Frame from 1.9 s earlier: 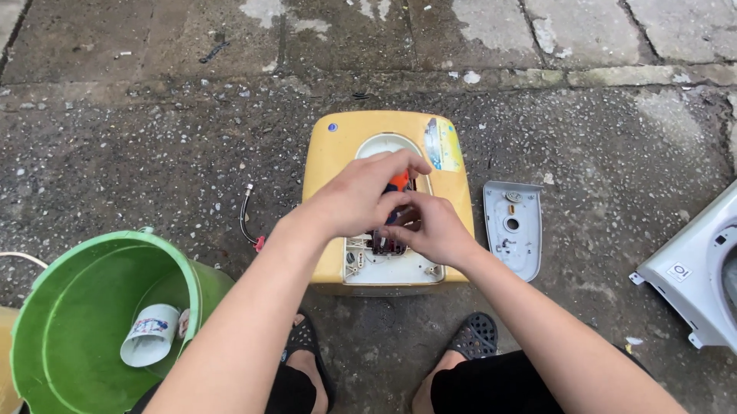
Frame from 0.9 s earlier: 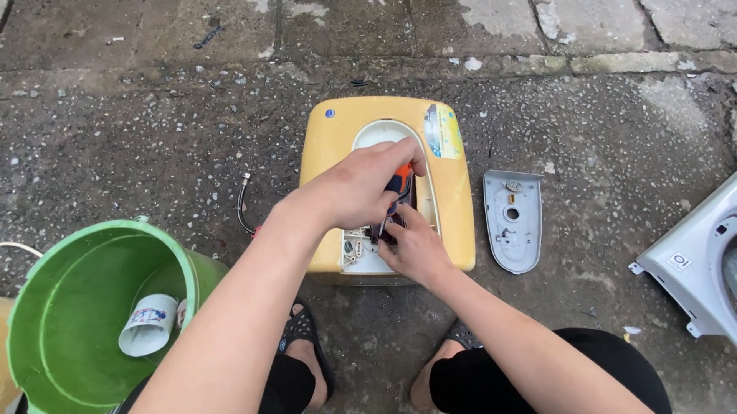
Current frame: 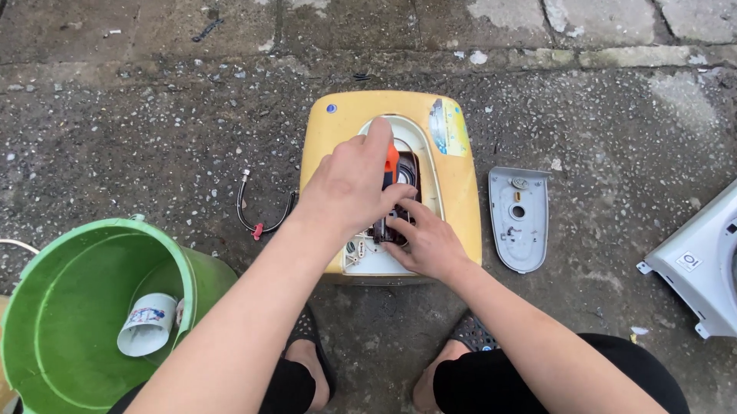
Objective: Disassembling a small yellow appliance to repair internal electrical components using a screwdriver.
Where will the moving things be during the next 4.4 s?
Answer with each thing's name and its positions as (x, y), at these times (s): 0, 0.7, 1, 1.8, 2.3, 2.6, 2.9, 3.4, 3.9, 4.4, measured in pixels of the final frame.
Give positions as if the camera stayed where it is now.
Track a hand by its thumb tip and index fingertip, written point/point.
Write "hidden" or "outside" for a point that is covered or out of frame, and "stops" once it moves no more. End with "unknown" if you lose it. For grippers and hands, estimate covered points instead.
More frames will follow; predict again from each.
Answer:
orange and blue screwdriver: (388, 175) (363, 145) (356, 145) (365, 150) (403, 156) (403, 158) (404, 166) (428, 191) (425, 201) (444, 194)
left hand: (402, 189)/(382, 153) (369, 148)/(363, 109) (361, 154)/(357, 115) (372, 159)/(369, 123) (406, 165)/(411, 131) (406, 168)/(410, 135) (409, 176)/(415, 143) (421, 208)/(436, 179) (411, 210)/(439, 197) (440, 210)/(450, 183)
right hand: (388, 243)/(388, 224) (385, 240)/(379, 213) (386, 239)/(378, 210) (401, 245)/(384, 202) (405, 244)/(402, 242) (403, 243)/(400, 241) (399, 253)/(404, 240) (419, 230)/(416, 232) (413, 228)/(415, 235) (414, 232)/(415, 230)

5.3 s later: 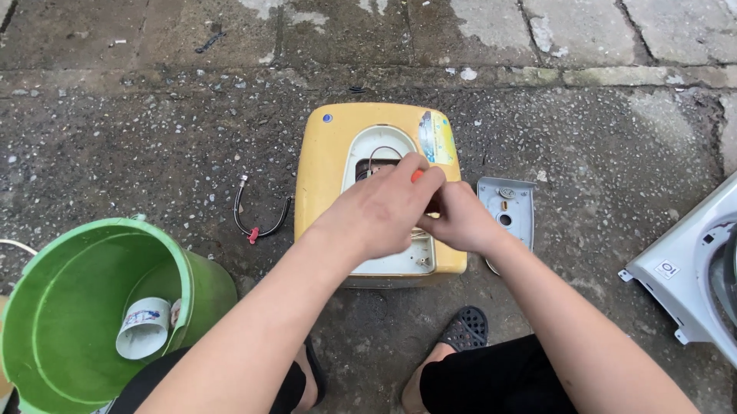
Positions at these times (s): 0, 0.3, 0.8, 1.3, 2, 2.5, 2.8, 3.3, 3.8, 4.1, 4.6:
orange and blue screwdriver: (417, 177) (425, 184) (410, 173) (384, 195) (326, 164) (314, 157) (319, 160) (345, 167) (344, 164) (342, 169) (332, 169)
dark brown thermostat with wires: hidden hidden hidden (384, 230) (381, 227) (398, 216) (403, 218) (402, 213) (402, 207) (399, 209) (389, 211)
left hand: (393, 219)/(426, 190) (421, 196)/(410, 181) (405, 214)/(424, 187) (398, 169)/(361, 174) (322, 132)/(292, 147) (302, 124)/(277, 143) (311, 130)/(287, 145) (350, 148)/(320, 153) (348, 141)/(318, 145) (351, 146)/(316, 150) (336, 144)/(303, 146)
right hand: (415, 219)/(417, 211) (408, 227)/(407, 209) (413, 210)/(405, 200) (415, 239)/(413, 216) (395, 253)/(395, 205) (415, 243)/(406, 196) (420, 243)/(407, 196) (419, 236)/(407, 190) (419, 231)/(403, 186) (418, 222)/(402, 189) (406, 224)/(396, 195)

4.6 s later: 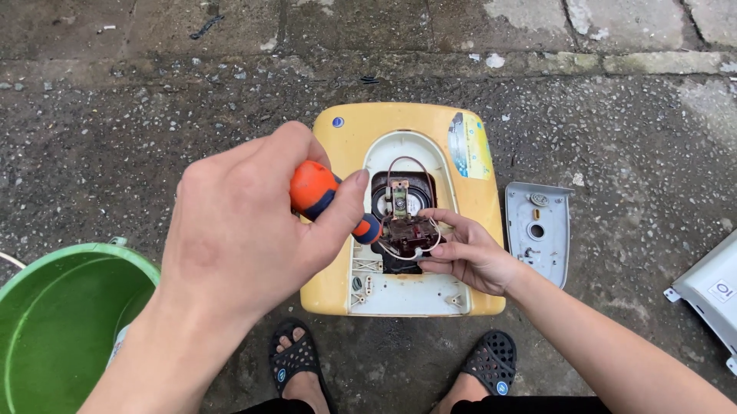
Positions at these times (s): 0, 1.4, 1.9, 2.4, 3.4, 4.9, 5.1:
orange and blue screwdriver: (349, 214) (376, 185) (390, 189) (411, 171) (438, 211) hidden hidden
dark brown thermostat with wires: (411, 235) (401, 242) (400, 241) (398, 242) (397, 250) hidden hidden
left hand: (354, 179)/(308, 184) (375, 135)/(340, 150) (400, 143)/(356, 146) (408, 169)/(437, 109) (453, 234)/(448, 185) (442, 248)/(427, 214) (438, 269)/(463, 229)
right hand: (433, 253)/(419, 214) (425, 267)/(411, 214) (423, 267)/(409, 212) (419, 268)/(406, 213) (412, 259)/(406, 222) (403, 268)/(403, 230) (405, 264)/(407, 237)

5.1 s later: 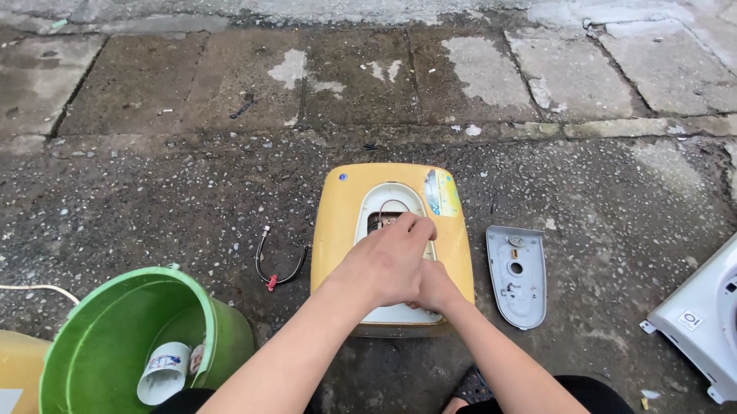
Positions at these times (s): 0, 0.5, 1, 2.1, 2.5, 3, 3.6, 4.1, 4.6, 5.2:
left hand: (406, 266)/(424, 242) (411, 273)/(437, 256) (439, 265)/(435, 248) (424, 277)/(432, 268) (404, 281)/(430, 275) (421, 269)/(433, 260) (414, 301)/(434, 272) (432, 282)/(436, 271) (417, 255)/(412, 249) (418, 257)/(410, 249)
right hand: (397, 288)/(398, 266) (408, 292)/(408, 282) (403, 307)/(408, 291) (430, 286)/(432, 279) (435, 301)/(436, 293) (433, 297)/(434, 290) (432, 305)/(432, 299) (441, 313)/(441, 306) (436, 315)/(435, 309) (436, 314)/(434, 309)

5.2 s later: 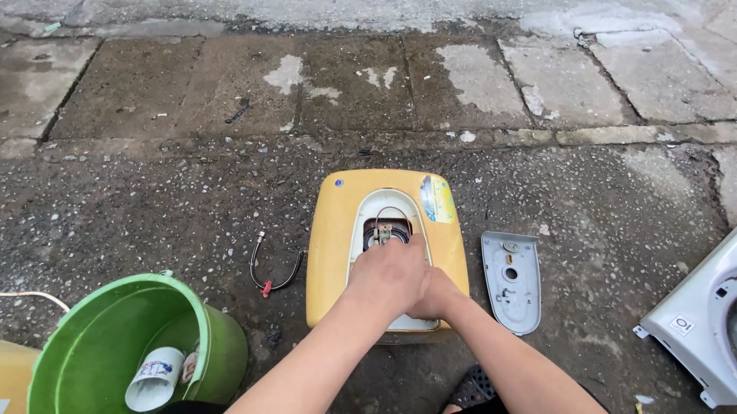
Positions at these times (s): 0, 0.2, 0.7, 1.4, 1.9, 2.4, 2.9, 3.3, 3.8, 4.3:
orange and blue screwdriver: hidden hidden hidden hidden hidden hidden hidden hidden (398, 261) (375, 259)
left hand: (416, 267)/(409, 259) (421, 263)/(415, 268) (434, 288)/(421, 285) (405, 298)/(414, 289) (408, 300)/(418, 290) (408, 301)/(411, 290) (409, 306)/(422, 291) (413, 308)/(412, 290) (397, 275)/(410, 261) (371, 270)/(379, 258)
right hand: (433, 323)/(431, 317) (428, 313)/(427, 308) (429, 298)/(427, 293) (425, 302)/(423, 297) (409, 292)/(407, 287) (415, 290)/(414, 286) (409, 295)/(407, 285) (405, 296)/(401, 281) (398, 307)/(401, 285) (398, 310)/(388, 261)

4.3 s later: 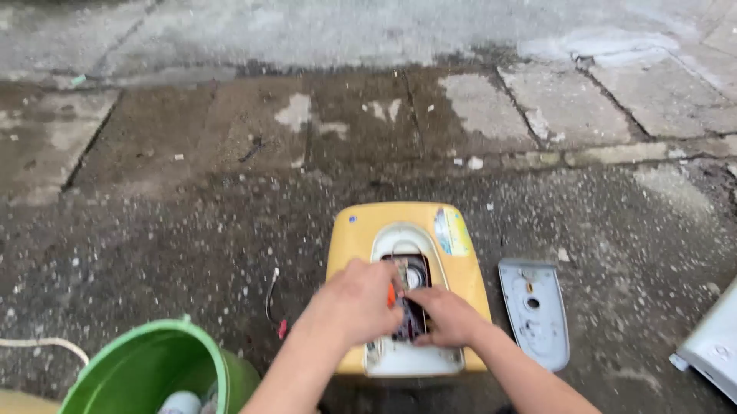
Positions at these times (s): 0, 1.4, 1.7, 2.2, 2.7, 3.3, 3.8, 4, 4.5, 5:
orange and blue screwdriver: (393, 297) (418, 311) hidden hidden hidden (418, 308) (418, 316) (425, 322) hidden hidden
left hand: (390, 309)/(397, 294) (410, 317)/(406, 317) (417, 324)/(415, 313) (411, 327)/(415, 320) (409, 309)/(399, 307) (416, 320)/(410, 303) (399, 327)/(427, 314) (412, 337)/(429, 316) (410, 335)/(429, 316) (412, 321)/(432, 315)
right hand: (418, 346)/(405, 293) (408, 331)/(412, 326) (428, 328)/(424, 326) (421, 328)/(419, 327) (414, 332)/(414, 327) (410, 328)/(414, 328) (414, 332)/(422, 329) (421, 332)/(425, 329) (419, 333)/(421, 328) (420, 338)/(420, 329)

